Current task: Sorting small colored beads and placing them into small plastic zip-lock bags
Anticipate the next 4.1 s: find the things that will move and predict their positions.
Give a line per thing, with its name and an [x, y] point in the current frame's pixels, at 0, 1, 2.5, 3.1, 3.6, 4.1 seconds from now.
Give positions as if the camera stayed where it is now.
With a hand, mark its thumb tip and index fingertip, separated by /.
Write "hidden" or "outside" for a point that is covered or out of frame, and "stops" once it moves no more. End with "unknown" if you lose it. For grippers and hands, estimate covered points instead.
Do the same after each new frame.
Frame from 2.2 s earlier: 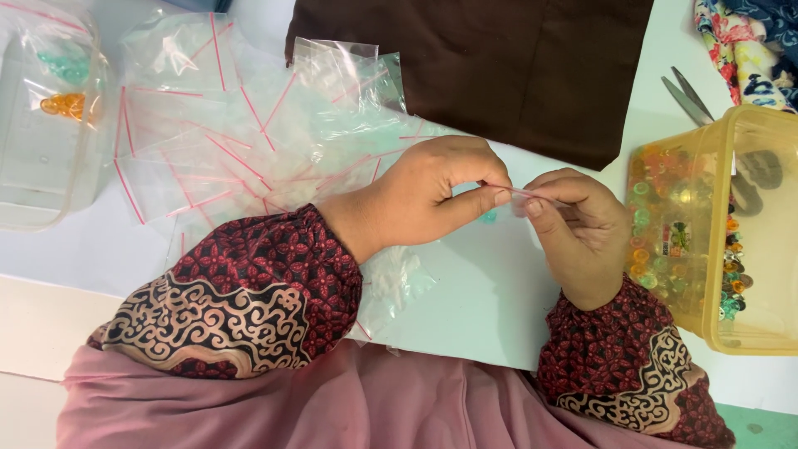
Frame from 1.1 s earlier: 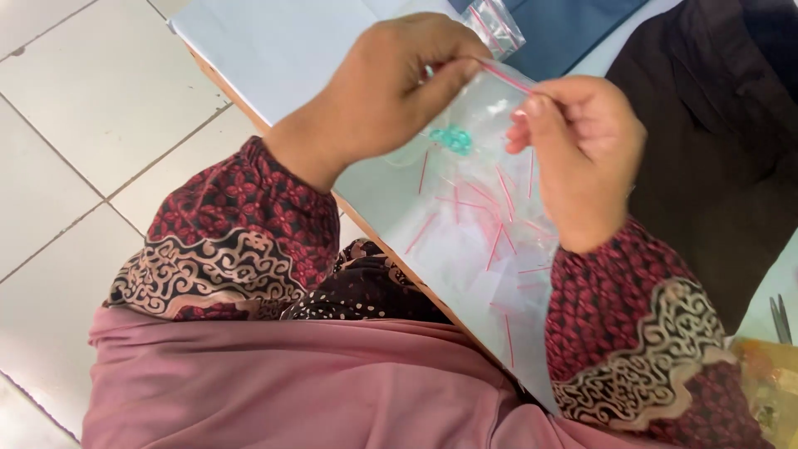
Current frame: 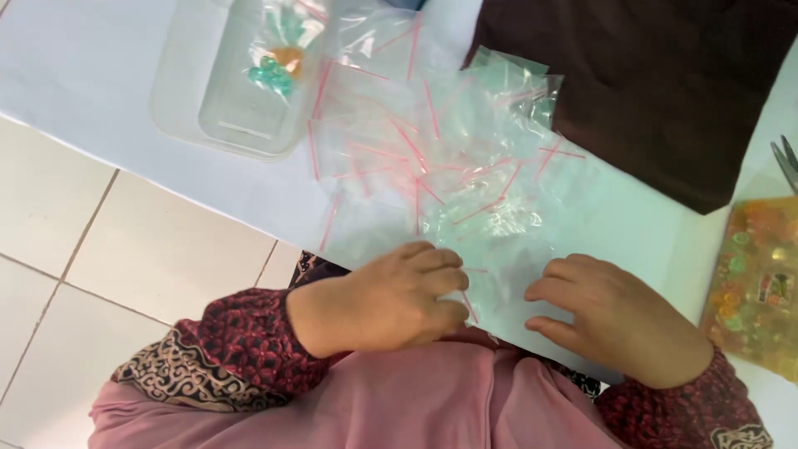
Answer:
left hand: [453, 312]/[454, 302] outside outside outside outside outside
right hand: [527, 321]/[526, 296] outside outside [770, 250]/[780, 267] outside outside

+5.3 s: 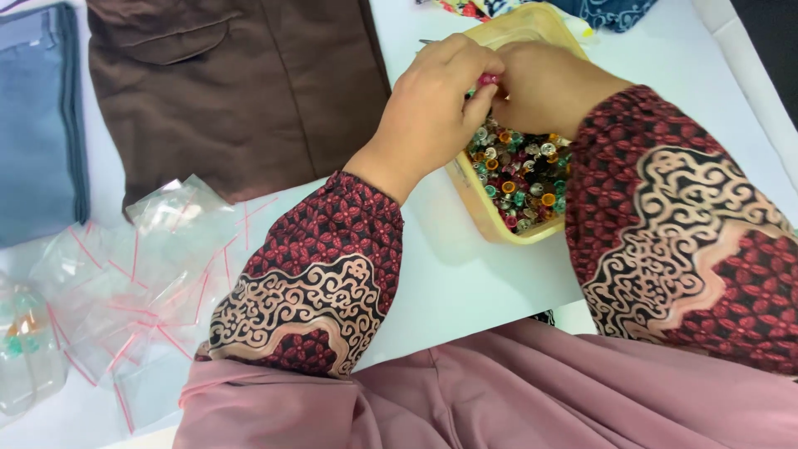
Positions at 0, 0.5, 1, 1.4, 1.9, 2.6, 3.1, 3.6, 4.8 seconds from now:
left hand: [480, 85]/[491, 76] [331, 245]/[331, 242] [334, 253]/[333, 237] [334, 264]/[328, 235] [463, 112]/[478, 88] [482, 76]/[504, 68] [483, 73]/[506, 28] [503, 63]/[513, 55] [382, 179]/[390, 175]
right hand: [502, 104]/[508, 110] [367, 271]/[351, 279] [342, 246]/[334, 245] [342, 255]/[333, 250] [502, 108]/[479, 109] [530, 133]/[529, 140] [521, 63]/[530, 46] [531, 60]/[528, 47] [453, 165]/[449, 166]

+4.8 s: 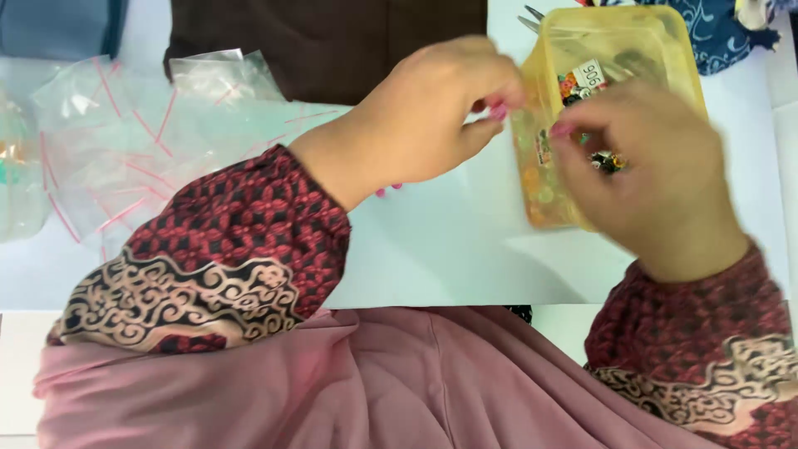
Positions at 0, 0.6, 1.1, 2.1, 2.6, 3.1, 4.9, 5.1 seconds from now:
left hand: [486, 116]/[503, 111] [371, 211]/[368, 199] [494, 154]/[496, 145] [564, 95]/[585, 94] [580, 91]/[596, 69] [569, 79]/[586, 73] [361, 164]/[365, 155] [357, 156]/[360, 150]
right hand: [554, 123]/[554, 121] [390, 198]/[392, 189] [558, 116]/[555, 110] [566, 129]/[571, 137] [585, 85]/[590, 88] [564, 152]/[552, 155] [481, 183]/[499, 213] [382, 151]/[373, 152]

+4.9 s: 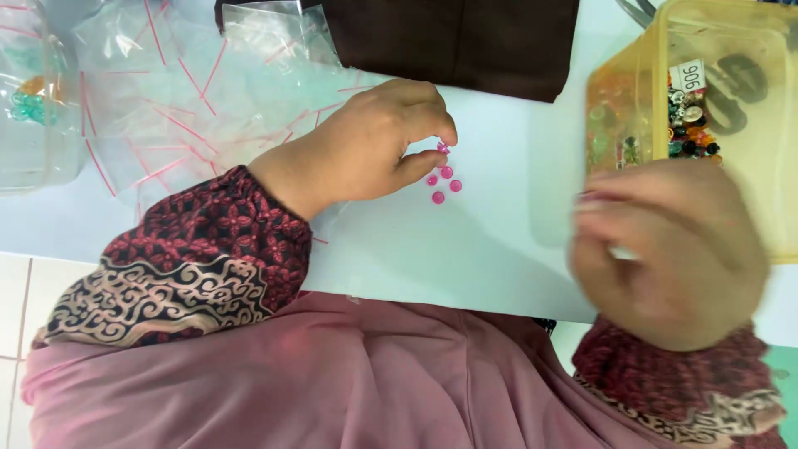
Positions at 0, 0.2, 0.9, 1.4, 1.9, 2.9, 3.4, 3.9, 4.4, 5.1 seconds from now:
small clear zip-lock bag with red seal: hidden hidden hidden [392, 106] [400, 48] [403, 63] [387, 48] [386, 33] [383, 42] [374, 25]
pink bead: [443, 148] [433, 137] [424, 165] stops
left hand: [443, 151]/[450, 143] [434, 137]/[440, 132] [395, 100]/[410, 91] [396, 155]/[392, 69] [395, 75]/[365, 8] [378, 58]/[382, 46] [411, 88]/[397, 71] [407, 87]/[402, 71] [415, 85]/[398, 68] [401, 78]/[403, 82]
right hand: [599, 204]/[610, 243] [473, 141]/[462, 141] [460, 141]/[451, 132] [400, 135]/[398, 90] [430, 72]/[428, 70] [430, 68]/[424, 64] [416, 80]/[419, 80] [411, 86]/[419, 83] [418, 91]/[427, 63] [407, 96]/[413, 73]

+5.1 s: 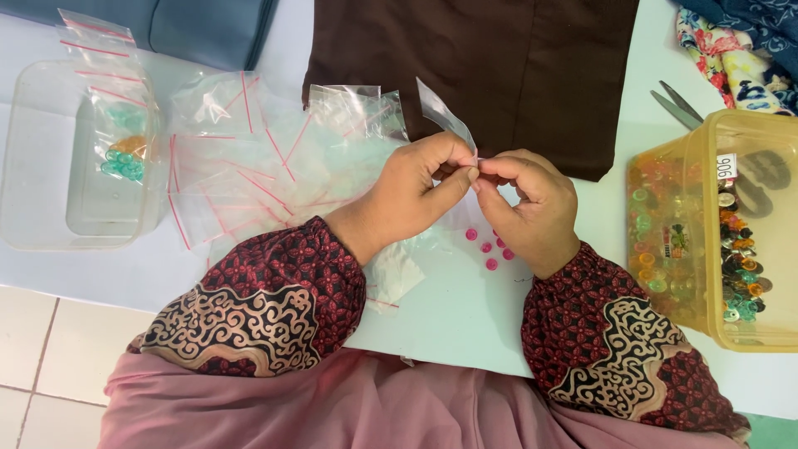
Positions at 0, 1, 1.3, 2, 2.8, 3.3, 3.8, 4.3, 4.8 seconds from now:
small clear zip-lock bag with red seal: [449, 122] [459, 132] [466, 160] [486, 165] [475, 180] [475, 188] [477, 207] [477, 196] [461, 147]
left hand: [471, 169]/[474, 174] [480, 174]/[473, 172] [471, 175]/[465, 181] [509, 217]/[508, 161] [495, 197]/[486, 151] [494, 210]/[488, 159] [493, 235]/[492, 177] [495, 231]/[498, 174] [479, 171]/[468, 115]
right hand: [470, 180]/[479, 163] [474, 179]/[483, 182] [487, 173]/[491, 179] [501, 177]/[505, 181] [516, 197]/[517, 192] [517, 245]/[498, 242] [524, 209]/[522, 213] [541, 208]/[536, 211] [509, 256]/[516, 259]

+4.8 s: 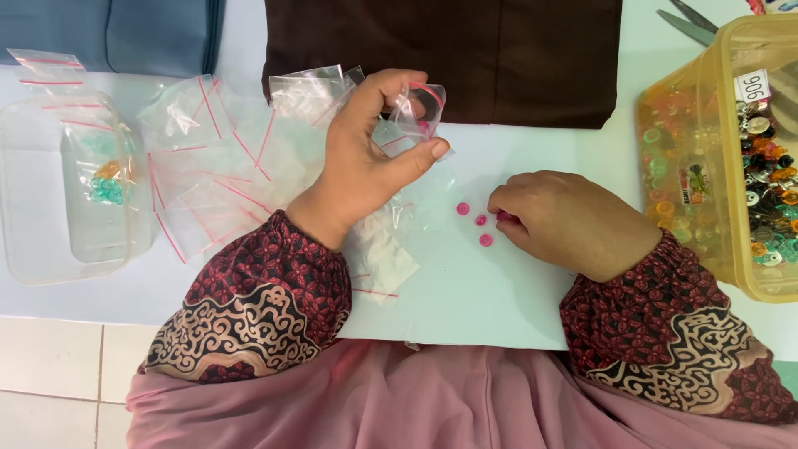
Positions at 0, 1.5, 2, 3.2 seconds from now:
small clear zip-lock bag with red seal: [418, 115] [419, 125] [458, 177] [491, 135]
pink bead: [480, 220] [486, 224] [486, 190] hidden
left hand: [441, 138]/[420, 78] [433, 134]/[422, 79] [480, 210]/[476, 148] [436, 130]/[430, 142]
right hand: [502, 222]/[511, 225] [488, 231]/[507, 233] [491, 188]/[492, 185] [549, 148]/[548, 151]

